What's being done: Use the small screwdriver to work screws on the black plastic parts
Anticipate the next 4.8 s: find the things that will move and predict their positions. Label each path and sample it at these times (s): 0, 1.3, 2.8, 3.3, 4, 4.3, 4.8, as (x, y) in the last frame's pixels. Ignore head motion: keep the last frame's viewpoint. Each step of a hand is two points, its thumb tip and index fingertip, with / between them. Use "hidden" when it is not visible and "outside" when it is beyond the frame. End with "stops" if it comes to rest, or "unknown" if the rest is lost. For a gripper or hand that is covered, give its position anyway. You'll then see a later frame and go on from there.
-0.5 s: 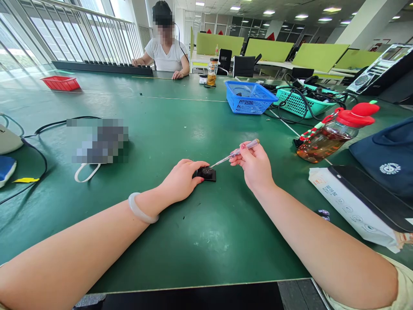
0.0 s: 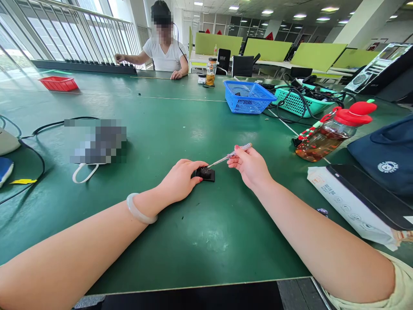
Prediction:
right hand: (234, 147)/(235, 150) (233, 146)/(237, 149) (228, 150)/(234, 144) (235, 150)/(243, 139) (232, 149)/(239, 142) (235, 146)/(243, 138) (230, 146)/(241, 144)

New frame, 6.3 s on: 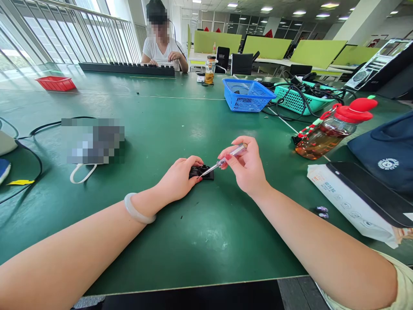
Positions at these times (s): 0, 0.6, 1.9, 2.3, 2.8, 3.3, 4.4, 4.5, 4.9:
small clear-handled screwdriver: (224, 160) (232, 154) (226, 155) (235, 155) (225, 158) (234, 162) (225, 158) (226, 158) (225, 163)
right hand: (225, 153)/(234, 146) (231, 150)/(238, 134) (225, 153)/(227, 140) (235, 153)/(241, 138) (221, 156)/(221, 141) (230, 159)/(233, 149) (217, 161)/(219, 146) (218, 161)/(221, 144) (219, 167)/(228, 154)

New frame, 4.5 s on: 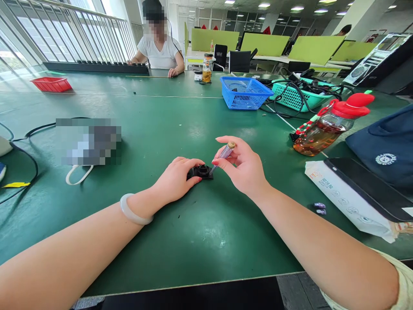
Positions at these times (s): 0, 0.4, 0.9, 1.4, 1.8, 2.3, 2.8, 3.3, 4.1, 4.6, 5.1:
small clear-handled screwdriver: (222, 157) (221, 161) (208, 168) (210, 161) (215, 163) (204, 164) (211, 158) (221, 152) (228, 154) (234, 152) (227, 155)
rectangular black plastic part: (202, 173) (201, 173) (200, 175) (203, 174) (204, 173) (201, 176) (204, 176) (205, 175) (206, 174) (207, 172) (210, 170)
left hand: (200, 178)/(204, 166) (200, 177)/(204, 166) (201, 180)/(204, 172) (201, 177)/(204, 171) (202, 178)/(206, 168) (204, 181)/(202, 176) (207, 184)/(206, 173) (207, 181)/(209, 168) (207, 179)/(210, 168) (207, 176)/(210, 165) (206, 175)/(213, 162)
right hand: (214, 159)/(217, 143) (215, 166)/(223, 152) (213, 168)/(198, 160) (209, 161)/(203, 151) (221, 163)/(210, 153) (209, 165)/(189, 156) (214, 156)/(206, 146) (220, 147)/(218, 141) (231, 150)/(227, 137) (235, 152)/(232, 138) (230, 157)/(225, 144)

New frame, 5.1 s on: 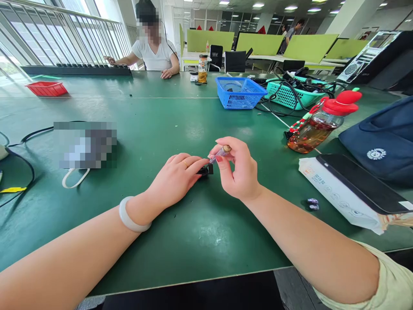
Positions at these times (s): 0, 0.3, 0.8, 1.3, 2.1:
small clear-handled screwdriver: (218, 155) (233, 151) (221, 155) stops
rectangular black plastic part: (205, 170) (187, 156) hidden hidden hidden
left hand: (201, 175)/(208, 162) (176, 161)/(186, 147) (181, 168)/(190, 160) (194, 184)/(203, 165) (193, 185)/(208, 175)
right hand: (221, 156)/(216, 144) (233, 152)/(235, 140) (222, 151)/(221, 140) (221, 151)/(220, 141) (220, 151)/(218, 142)

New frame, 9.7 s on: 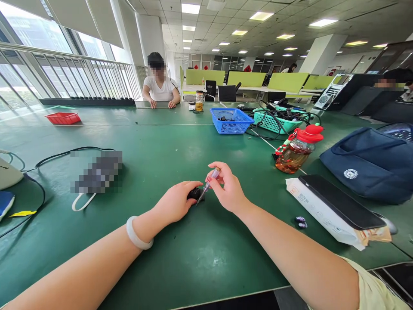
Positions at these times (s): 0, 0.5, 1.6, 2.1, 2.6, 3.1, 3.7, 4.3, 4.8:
small clear-handled screwdriver: (208, 185) (202, 194) (215, 199) (215, 198) (214, 196) (214, 204) (219, 196) (217, 195) (215, 195)
rectangular black plastic part: (196, 194) (192, 193) (187, 185) (184, 184) (186, 184) (190, 186) (196, 196) stops
left hand: (193, 199)/(203, 185) (196, 200)/(202, 188) (184, 180)/(189, 181) (182, 178)/(187, 182) (183, 178)/(187, 181) (188, 180)/(193, 182) (199, 200)/(203, 188) (200, 200)/(203, 193) (199, 200)/(203, 193)
right hand: (208, 177)/(209, 168) (200, 200)/(193, 190) (202, 197)/(213, 206) (202, 195)/(206, 203) (206, 195)/(205, 202) (202, 201)/(210, 212) (208, 187)/(216, 205) (204, 187)/(214, 203) (205, 188)/(214, 204)

